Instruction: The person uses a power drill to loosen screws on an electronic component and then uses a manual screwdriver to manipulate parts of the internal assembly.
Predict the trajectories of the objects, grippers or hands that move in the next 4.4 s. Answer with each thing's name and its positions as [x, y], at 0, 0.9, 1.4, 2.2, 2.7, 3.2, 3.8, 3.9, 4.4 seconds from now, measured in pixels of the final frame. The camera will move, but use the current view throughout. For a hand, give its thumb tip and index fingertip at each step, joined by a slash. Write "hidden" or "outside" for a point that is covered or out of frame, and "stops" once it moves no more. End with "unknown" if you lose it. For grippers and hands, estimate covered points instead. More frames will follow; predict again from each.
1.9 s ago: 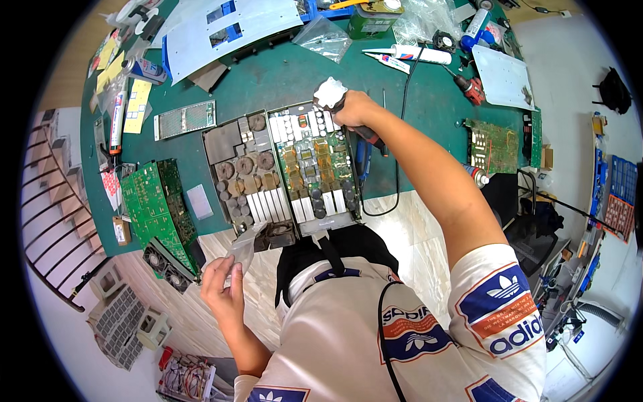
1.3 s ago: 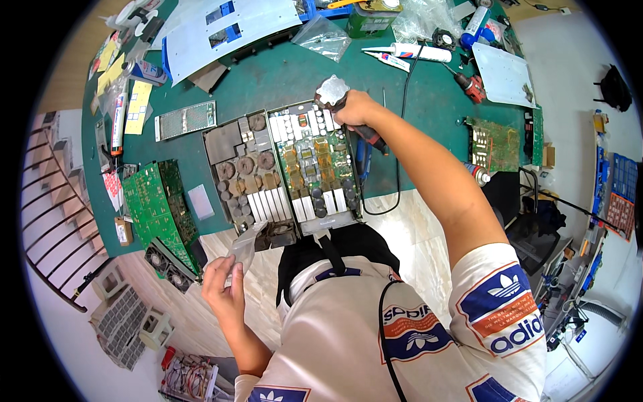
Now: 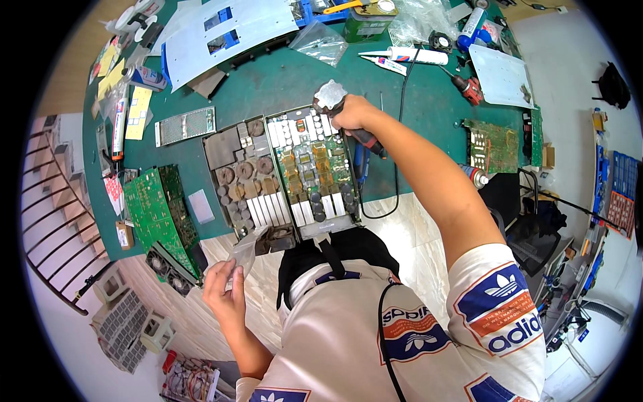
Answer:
red and black cordless impact drill: [336, 105] [332, 105] [332, 105] [333, 106] [407, 113] [419, 124] [425, 121] stops
small clear plastic bag: [245, 249] [245, 249] [246, 250] [247, 251] [251, 245] [239, 229] [230, 215] [218, 218] [246, 201]
black and orange manual screwdriver: [382, 103] [382, 103] [382, 103] [382, 103] [382, 103] [382, 103] [382, 103] [368, 101] [353, 56]
left hand: [237, 269]/[231, 261] [236, 267]/[231, 260] [238, 269]/[232, 261] [239, 270]/[233, 262] [243, 264]/[236, 256] [233, 250]/[224, 242] [226, 238]/[215, 228] [221, 236]/[209, 226] [262, 234]/[258, 224]
right hand: [334, 126]/[343, 122] [333, 125]/[343, 121] [333, 123]/[342, 119] [335, 124]/[343, 119] [410, 127]/[413, 99] [425, 139]/[432, 110] [382, 116]/[384, 115] [383, 128]/[387, 124] [409, 99]/[401, 84]

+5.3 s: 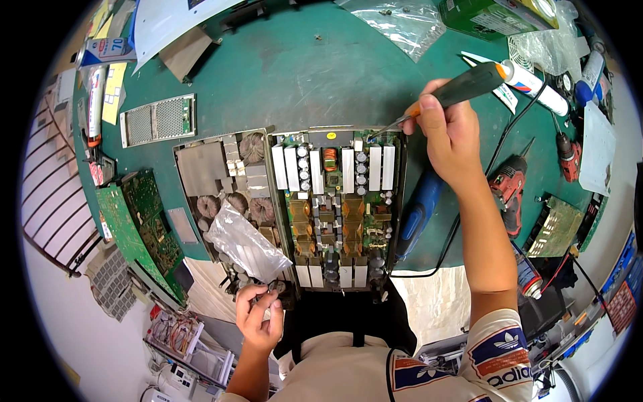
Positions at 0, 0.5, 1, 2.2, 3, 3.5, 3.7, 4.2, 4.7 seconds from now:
red and black cordless impact drill: [509, 188] [509, 188] [509, 188] [526, 210] [419, 197] [404, 195] [404, 200] [392, 197] [393, 198]
black and orange manual screwdriver: [442, 98] [444, 107] [447, 117] [461, 157] stops
left hand: [274, 302]/[272, 295] [270, 294]/[268, 288] [271, 291]/[270, 283] [302, 304]/[297, 286] [461, 265]/[487, 228] [445, 263]/[454, 223] [440, 270]/[449, 233] [429, 275]/[436, 236] [429, 278]/[438, 237]
right hand: [423, 98]/[419, 100] [400, 120]/[408, 119] [407, 122]/[407, 118] [499, 235]/[515, 203] [405, 254]/[407, 211] [393, 258]/[391, 222] [390, 260]/[392, 212] [384, 263]/[391, 202] [385, 265]/[393, 200]

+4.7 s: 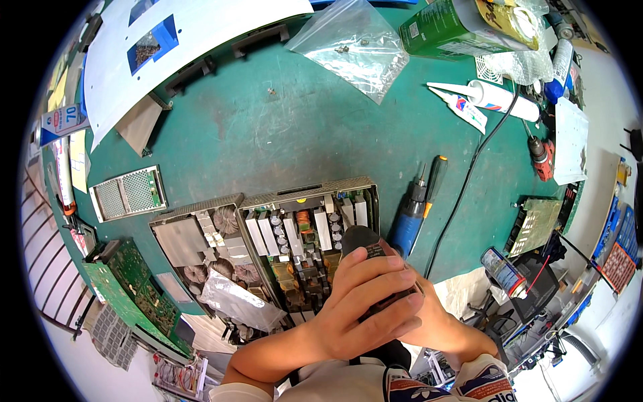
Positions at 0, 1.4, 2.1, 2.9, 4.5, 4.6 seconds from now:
red and black cordless impact drill: [370, 256] [367, 255] [347, 267] stops
left hand: [412, 324]/[415, 300] [404, 322]/[405, 297] [376, 324]/[358, 293] [378, 355]/[360, 296] [372, 353]/[354, 297] [373, 353]/[354, 297]
right hand: [372, 311]/[371, 256] [368, 312]/[371, 247] [355, 319]/[363, 242] [351, 323]/[362, 245] stops

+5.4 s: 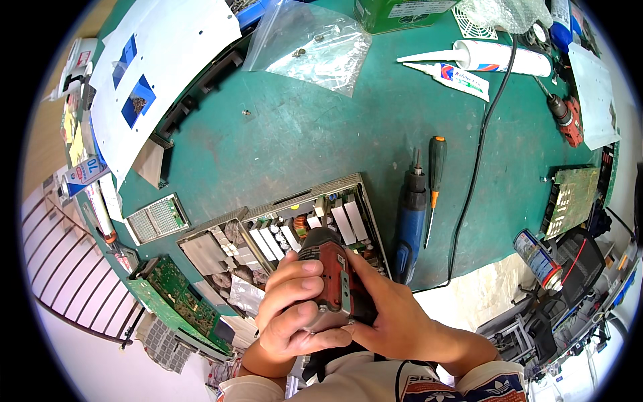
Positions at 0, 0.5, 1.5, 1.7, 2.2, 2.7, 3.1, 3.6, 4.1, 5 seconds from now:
red and black cordless impact drill: [331, 274] [329, 276] [330, 277] [330, 272] [334, 273] [339, 280] [341, 276] [337, 272] [335, 271] [369, 321]
left hand: [355, 355]/[312, 303] [354, 357]/[311, 307] [358, 344]/[312, 308] [354, 348]/[311, 298] [358, 338]/[326, 317] [362, 346]/[333, 329] [366, 341]/[340, 330] [364, 336]/[338, 322] [360, 341]/[333, 315] [320, 392]/[295, 368]
right hand: [341, 324]/[352, 248] [342, 326]/[353, 248] [340, 325]/[352, 248] [340, 322]/[352, 247] [336, 323]/[350, 252] [338, 327]/[351, 257] [334, 329]/[354, 255] [341, 322]/[352, 254] [335, 323]/[352, 252] [361, 358]/[373, 291]

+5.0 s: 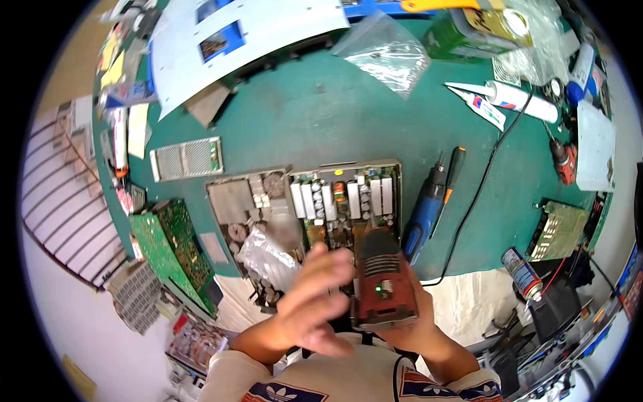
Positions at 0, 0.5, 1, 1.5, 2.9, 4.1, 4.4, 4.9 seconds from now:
red and black cordless impact drill: [384, 281] [414, 336] [371, 388] [348, 390] [506, 273] [495, 257] [489, 251] [480, 244]
small clear plastic bag: [267, 258] [278, 249] [270, 255] [292, 304] [266, 285] [241, 309] [241, 314] [237, 320]
left hand: [346, 330]/[337, 292] [303, 288]/[288, 278] [272, 290]/[269, 286] [289, 327]/[281, 320] [255, 319]/[257, 312] [237, 339]/[233, 331] [233, 343]/[228, 330] [228, 344]/[225, 332]
right hand: [368, 320]/[394, 252] [386, 366]/[390, 330] outside/[356, 379] outside/[338, 387] [499, 297]/[495, 261] [483, 254]/[485, 246] [473, 249]/[481, 241] [460, 244]/[470, 234]

